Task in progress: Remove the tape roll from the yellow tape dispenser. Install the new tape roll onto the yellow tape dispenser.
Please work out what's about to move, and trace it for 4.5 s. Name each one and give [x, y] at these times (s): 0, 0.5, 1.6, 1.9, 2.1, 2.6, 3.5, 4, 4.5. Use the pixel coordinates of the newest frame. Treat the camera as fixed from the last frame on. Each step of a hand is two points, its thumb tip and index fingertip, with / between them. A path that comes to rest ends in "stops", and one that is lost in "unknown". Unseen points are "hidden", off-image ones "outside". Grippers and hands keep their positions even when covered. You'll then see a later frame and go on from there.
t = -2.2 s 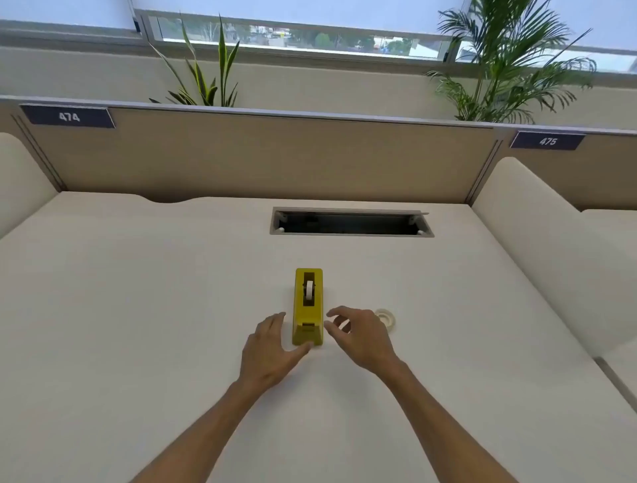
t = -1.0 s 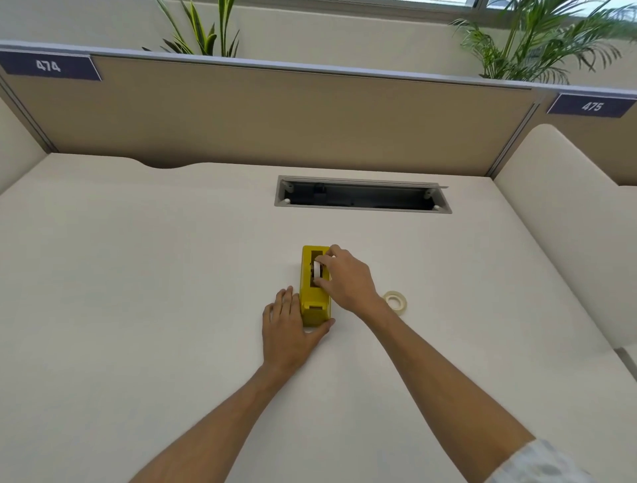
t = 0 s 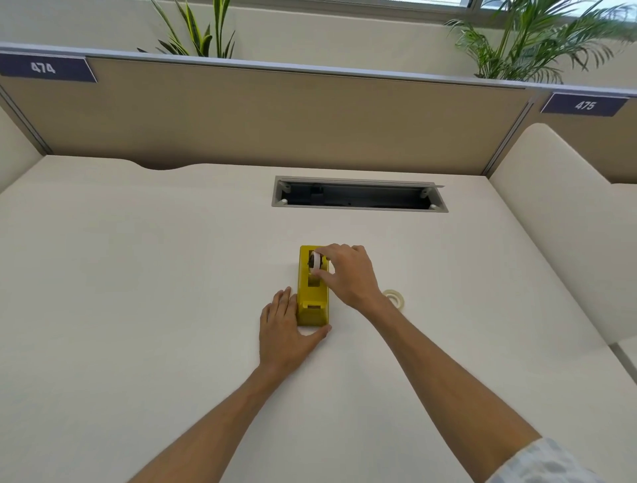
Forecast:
thin white tape roll: [317, 261] [320, 285] [354, 294] [359, 295] [359, 299] hidden hidden [359, 302] [359, 302]
black tape spindle: [312, 261] [315, 284] [307, 294] [309, 292] [309, 295] [317, 300] [323, 304] stops
cream tape roll: [393, 300] [393, 300] [393, 300] [393, 300] [393, 300] [393, 300] [393, 300] [389, 299] [371, 297]
left hand: [328, 323]/[295, 291] [299, 315]/[292, 295] [301, 299]/[305, 277] [301, 298]/[307, 279] [303, 301]/[306, 284] [313, 307]/[315, 288] [318, 303]/[321, 293] [320, 310]/[322, 295] [321, 310]/[321, 294]
right hand: [312, 269]/[316, 249] [317, 297]/[317, 273] [347, 305]/[350, 284] [351, 304]/[353, 286] [353, 308]/[352, 289] [336, 294]/[331, 295] [336, 305]/[337, 290] [384, 305]/[392, 286] [365, 302]/[371, 285]

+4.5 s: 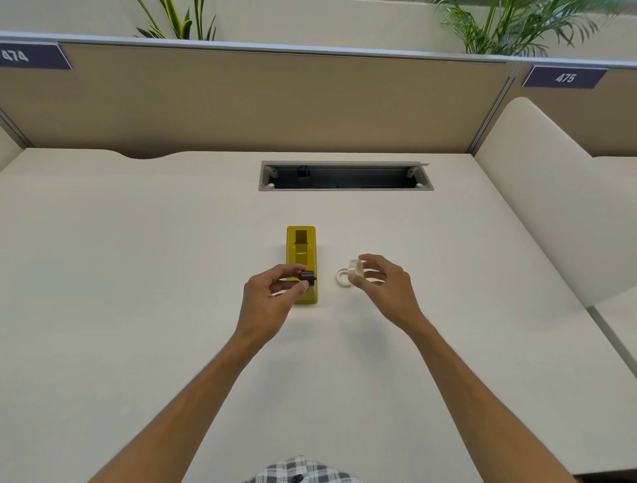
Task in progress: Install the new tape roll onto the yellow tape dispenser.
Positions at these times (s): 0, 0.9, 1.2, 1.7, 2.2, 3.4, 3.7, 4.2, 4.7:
black tape spindle: [308, 277] [312, 277] [314, 278] [312, 278] [317, 273] [302, 240] [297, 240] hidden hidden
cream tape roll: [355, 270] [320, 279] [319, 279] [316, 278] [317, 274] [304, 235] [298, 236] stops
left hand: [306, 283]/[306, 268] [312, 288]/[311, 268] [310, 290]/[314, 268] [310, 288]/[309, 265] [309, 285]/[308, 260] [299, 267]/[285, 236] [306, 290]/[286, 259] stops
right hand: [350, 275]/[356, 259] [321, 284]/[322, 264] [319, 286]/[323, 269] [315, 285]/[318, 269] [308, 271]/[318, 271] [301, 237]/[305, 240] [296, 239]/[302, 243] [297, 239]/[303, 248] [296, 243]/[305, 252]

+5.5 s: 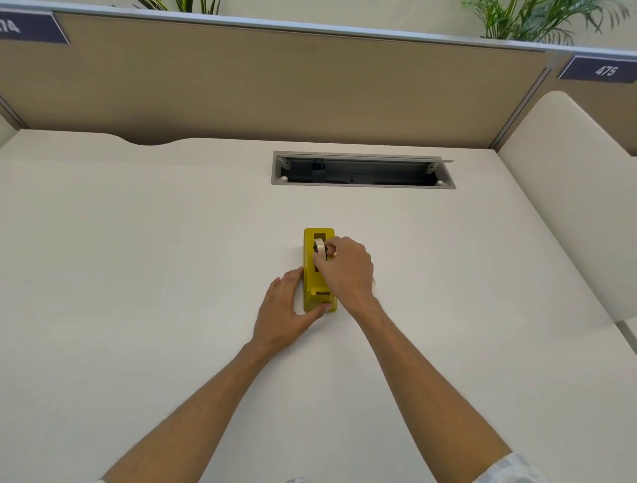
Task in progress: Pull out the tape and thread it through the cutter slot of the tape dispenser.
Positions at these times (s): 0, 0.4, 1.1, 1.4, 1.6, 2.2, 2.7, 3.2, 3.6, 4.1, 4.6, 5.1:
left hand: [328, 303]/[306, 267] [311, 280]/[303, 244] [323, 257]/[324, 239] [325, 250]/[318, 228] [323, 251]/[320, 235] [327, 253]/[325, 233] [328, 254]/[324, 233] [328, 257]/[324, 233] [327, 250]/[322, 232] [326, 251]/[320, 233] [328, 253]/[323, 233] [326, 257]/[325, 237]
right hand: [316, 252]/[324, 248] [321, 245]/[324, 245] [327, 241]/[327, 247] [328, 245]/[326, 248] [328, 244]/[327, 249] [329, 241]/[329, 244] [328, 241]/[331, 244] stops

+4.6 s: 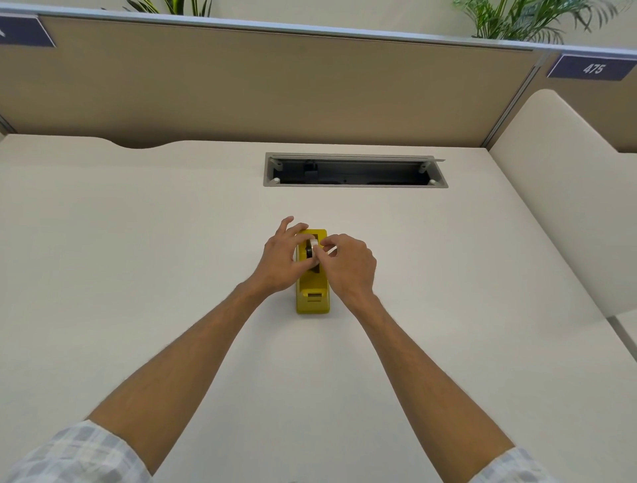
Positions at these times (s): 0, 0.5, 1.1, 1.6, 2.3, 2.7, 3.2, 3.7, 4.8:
left hand: [320, 254]/[315, 234] [318, 258]/[317, 238] [319, 260]/[310, 222] [319, 259]/[315, 228] [315, 264]/[317, 236] [315, 259]/[320, 238] [317, 259]/[315, 235] stops
right hand: [317, 242]/[321, 243] [318, 238]/[321, 239] [318, 239]/[316, 238] [317, 239]/[318, 241] [317, 241]/[318, 243] [314, 246]/[311, 243] [318, 246]/[314, 247] [315, 247]/[316, 246] [318, 258]/[316, 258]

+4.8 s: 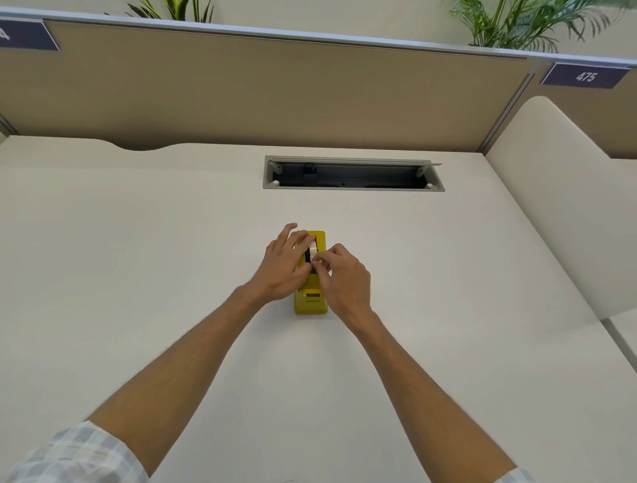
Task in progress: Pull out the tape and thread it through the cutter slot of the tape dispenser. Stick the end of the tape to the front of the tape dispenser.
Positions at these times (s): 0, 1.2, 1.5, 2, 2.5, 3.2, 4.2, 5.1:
left hand: [309, 257]/[312, 238] [297, 252]/[311, 239] [297, 254]/[309, 238] [300, 255]/[303, 233] [306, 258]/[305, 239] [317, 268]/[303, 237] [317, 260]/[305, 239] [312, 270]/[309, 239]
right hand: [316, 258]/[315, 259] [318, 279]/[317, 277] [320, 283]/[318, 283] [319, 291]/[316, 291] [318, 295]/[316, 294] [318, 295]/[316, 294] [320, 294]/[318, 294] [326, 261]/[325, 263]

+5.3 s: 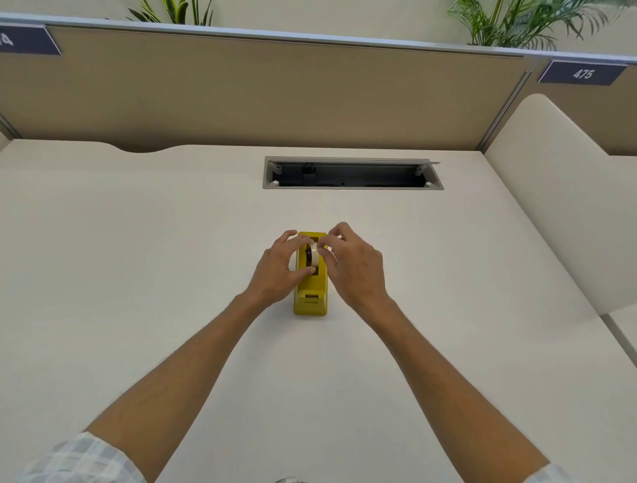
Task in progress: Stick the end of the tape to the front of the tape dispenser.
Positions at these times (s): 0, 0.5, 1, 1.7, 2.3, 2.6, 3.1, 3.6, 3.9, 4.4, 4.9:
right hand: [322, 242]/[323, 244] [318, 231]/[319, 229] [319, 232]/[319, 230] [315, 239]/[316, 235] [315, 240]/[318, 235] [315, 239]/[317, 237] [315, 238]/[316, 232] [315, 242]/[313, 240] [317, 245]/[312, 242] [311, 253]/[313, 242] [310, 257]/[314, 243]

